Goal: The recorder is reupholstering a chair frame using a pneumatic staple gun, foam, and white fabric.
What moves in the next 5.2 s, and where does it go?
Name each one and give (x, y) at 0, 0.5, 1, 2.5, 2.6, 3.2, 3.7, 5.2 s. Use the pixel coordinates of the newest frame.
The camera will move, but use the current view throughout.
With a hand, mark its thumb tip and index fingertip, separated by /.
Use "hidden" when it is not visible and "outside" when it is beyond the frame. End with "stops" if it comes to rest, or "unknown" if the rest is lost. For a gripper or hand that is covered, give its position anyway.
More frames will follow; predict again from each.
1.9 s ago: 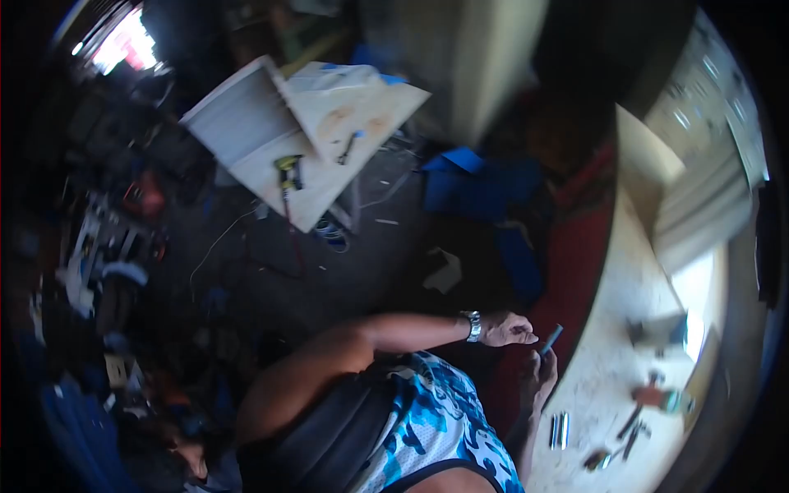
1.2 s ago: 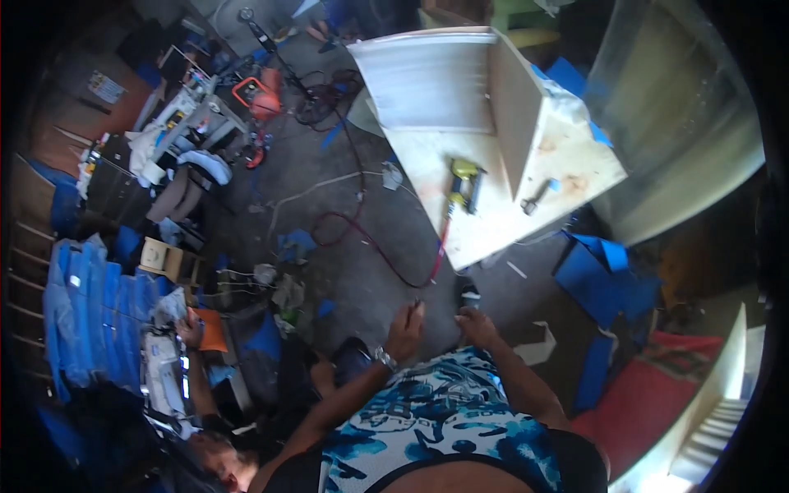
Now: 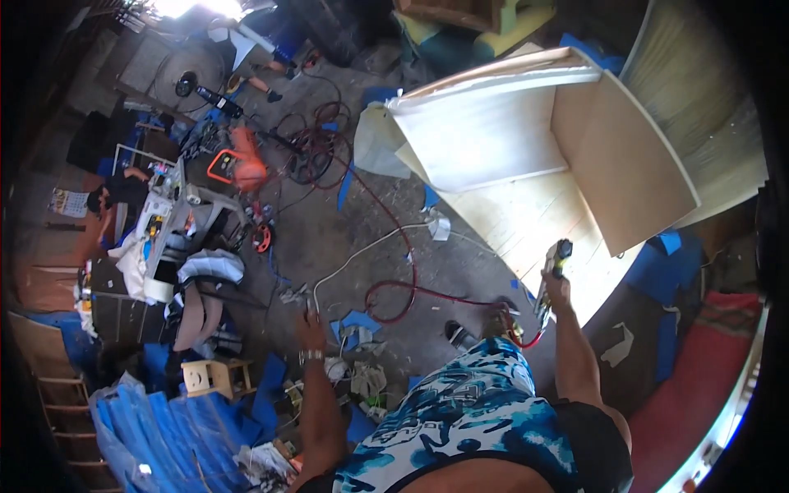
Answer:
green pneumatic staple gun: (555, 269) (554, 217) (541, 182) (567, 194) (567, 193) (588, 183) (562, 182) (497, 92)
wooden chair frame with white padded backrest: (542, 142) (542, 142) (542, 142) (542, 142) (542, 142) (542, 142) (542, 142) (529, 118)
left hand: (314, 312)/(315, 314) (459, 252)/(449, 248) (500, 208)/(496, 187) (529, 134)/(519, 119) (532, 138)/(522, 125) (480, 219)/(483, 196) (529, 198)/(517, 202) (447, 93)/(432, 93)
right hand: (543, 272)/(545, 283) (549, 228)/(544, 238) (537, 204)/(525, 201) (599, 219)/(550, 187) (598, 218)/(550, 187) (612, 200)/(576, 170) (539, 195)/(540, 191) (485, 95)/(509, 117)

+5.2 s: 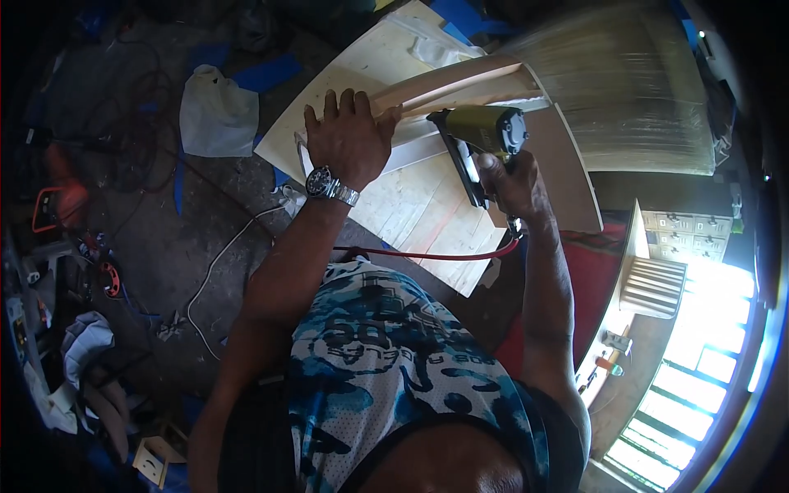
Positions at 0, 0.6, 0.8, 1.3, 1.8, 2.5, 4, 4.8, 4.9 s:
green pneumatic staple gun: (481, 138) (462, 185) (454, 240) (433, 237) (427, 235) (437, 243) (459, 216) stops
wooden chair frame with white padded backrest: (450, 117) (473, 134) (490, 130) (459, 127) (423, 105) (362, 148) (372, 132) (427, 77) (436, 82)
left hand: (396, 111)/(359, 96) (373, 110)/(351, 81) (382, 154)/(365, 100) (336, 130)/(354, 76) (350, 77)/(340, 44) (266, 209)/(254, 198) (384, 242)/(383, 210) (389, 137)/(394, 127) (417, 134)/(424, 128)
right hand: (478, 152)/(485, 168) (466, 218)/(461, 205) (451, 257)/(451, 249) (429, 250)/(436, 235) (422, 247)/(430, 231) (429, 259)/(445, 239) (451, 235)/(468, 215) (445, 222)/(457, 217) (446, 222)/(454, 218)

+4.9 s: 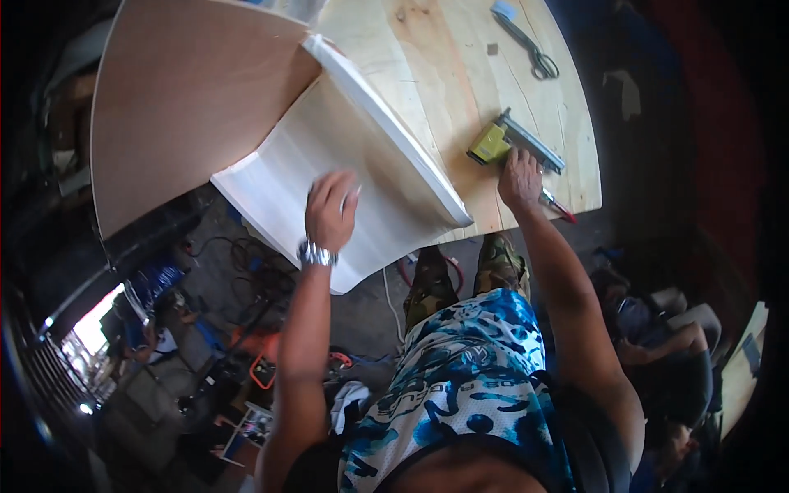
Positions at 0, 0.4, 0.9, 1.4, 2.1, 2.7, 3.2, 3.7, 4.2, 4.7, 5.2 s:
green pneumatic staple gun: (508, 145) (561, 157) (512, 167) (499, 160) (506, 151) (499, 157) (512, 153) (494, 132) (508, 140) (500, 137) (479, 106)
wooden chair frame with white padded backrest: (296, 138) (306, 151) (294, 144) (291, 147) (293, 153) (301, 145) (308, 161) (318, 179) stops
left hand: (354, 192)/(351, 177) (406, 134)/(397, 132) (405, 131)/(398, 121) (371, 100)/(360, 92) (401, 132)/(390, 130) (396, 151)/(398, 125) (384, 122)/(383, 105) (364, 132)/(362, 110) (376, 312)/(372, 304) (399, 348)/(395, 344) (405, 349)/(402, 345)
right hand: (509, 167)/(514, 152) (549, 186)/(537, 178) (517, 170)/(490, 189) (511, 165)/(483, 185) (518, 150)/(485, 168) (499, 160)/(478, 188) (507, 150)/(480, 174) (491, 127)/(470, 156) (494, 122)/(472, 150) (490, 107)/(465, 132) (484, 81)/(464, 105)

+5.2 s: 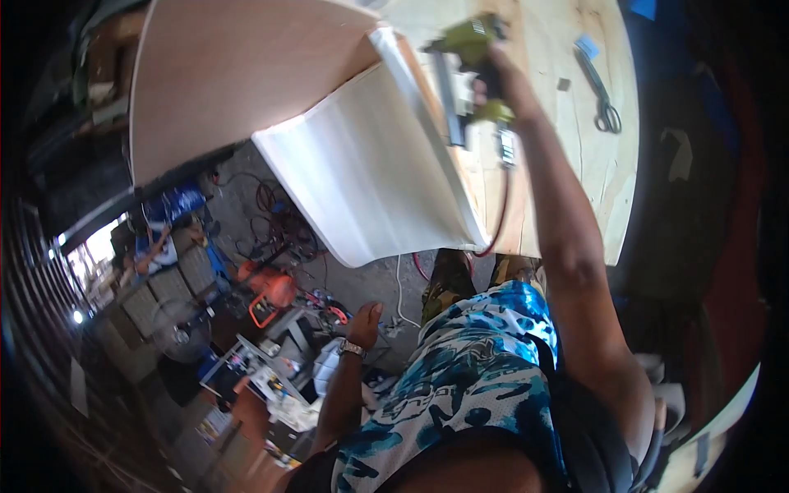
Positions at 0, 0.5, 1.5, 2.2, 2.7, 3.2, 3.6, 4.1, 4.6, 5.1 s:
green pneumatic staple gun: (471, 62) (540, 144) (505, 189) stops
wooden chair frame with white padded backrest: (327, 129) (327, 129) (355, 185) (336, 241) (338, 164) (363, 114) stops
left hand: (378, 308)/(378, 303) (354, 270)/(339, 266) (325, 273)/(329, 285) (254, 289)/(245, 272) (197, 185)/(195, 165) (344, 223)/(342, 217) (401, 329)/(403, 327) (375, 247)/(374, 242) (370, 245)/(372, 248) (373, 197)/(374, 198)
right hand: (495, 49)/(473, 70) (549, 174)/(555, 135) (472, 264)/(497, 248) (455, 311)/(463, 267) (489, 206)/(500, 157) (577, 181)/(551, 132) (447, 280)/(451, 266) (257, 477)/(233, 453) (193, 198)/(185, 162) (235, 112)/(266, 73)

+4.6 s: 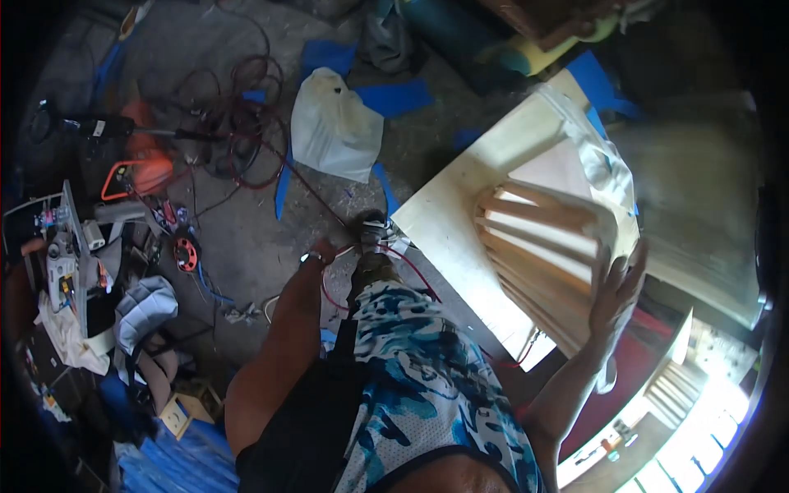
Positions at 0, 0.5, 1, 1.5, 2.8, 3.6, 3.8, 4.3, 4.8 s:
loose sheet of white fabric: (335, 127) (335, 127) (343, 138) (347, 128) (488, 393) (549, 412) (552, 377) (547, 340) (512, 368)
left hand: (338, 248)/(332, 250) (372, 210)/(367, 209) (351, 181)/(349, 179) (332, 171)/(332, 167) (479, 360)/(494, 339) (606, 419)/(612, 420) (640, 359)/(648, 347) (597, 254)/(615, 216) (499, 256)/(505, 229)
right hand: (616, 263)/(635, 245) (636, 276)/(637, 277) (648, 272)/(657, 280) (649, 308)/(656, 316) (503, 372)/(479, 342) (552, 435)/(568, 423) (586, 424)/(597, 421) (616, 424)/(625, 423) (569, 396)/(574, 394)

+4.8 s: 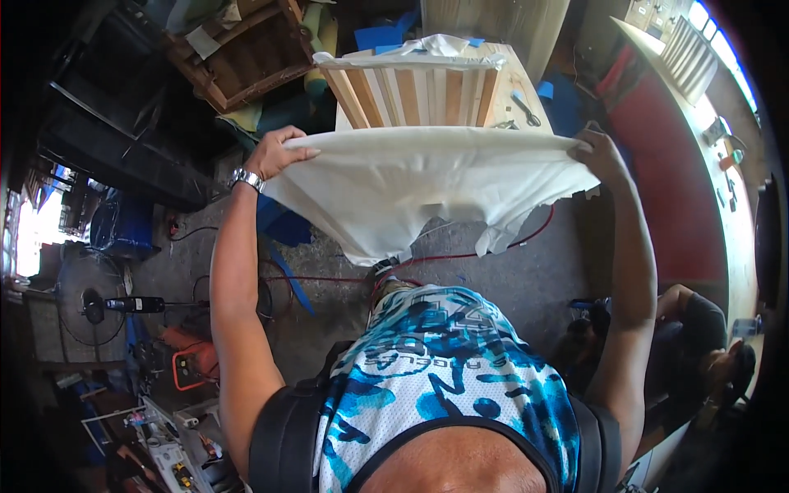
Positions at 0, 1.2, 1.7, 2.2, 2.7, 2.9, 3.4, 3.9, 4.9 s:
loose sheet of white fabric: (425, 182) (415, 131) (432, 126) (419, 116) (404, 118) (405, 117) (410, 117) (421, 131) (427, 116)
left hand: (311, 153)/(301, 143) (292, 83)/(296, 80) (268, 84)/(271, 79) (278, 67)/(281, 64) (304, 54)/(314, 56) (310, 54)/(322, 58) (296, 61)/(302, 64) (315, 68)/(323, 74) (301, 64)/(314, 65)
right hand: (571, 148)/(576, 143) (599, 125)/(597, 122) (596, 118)/(593, 113) (539, 70)/(531, 68) (512, 60)/(508, 56) (513, 62)/(510, 56) (560, 80)/(555, 79) (558, 88)/(553, 89) (531, 85)/(531, 78)

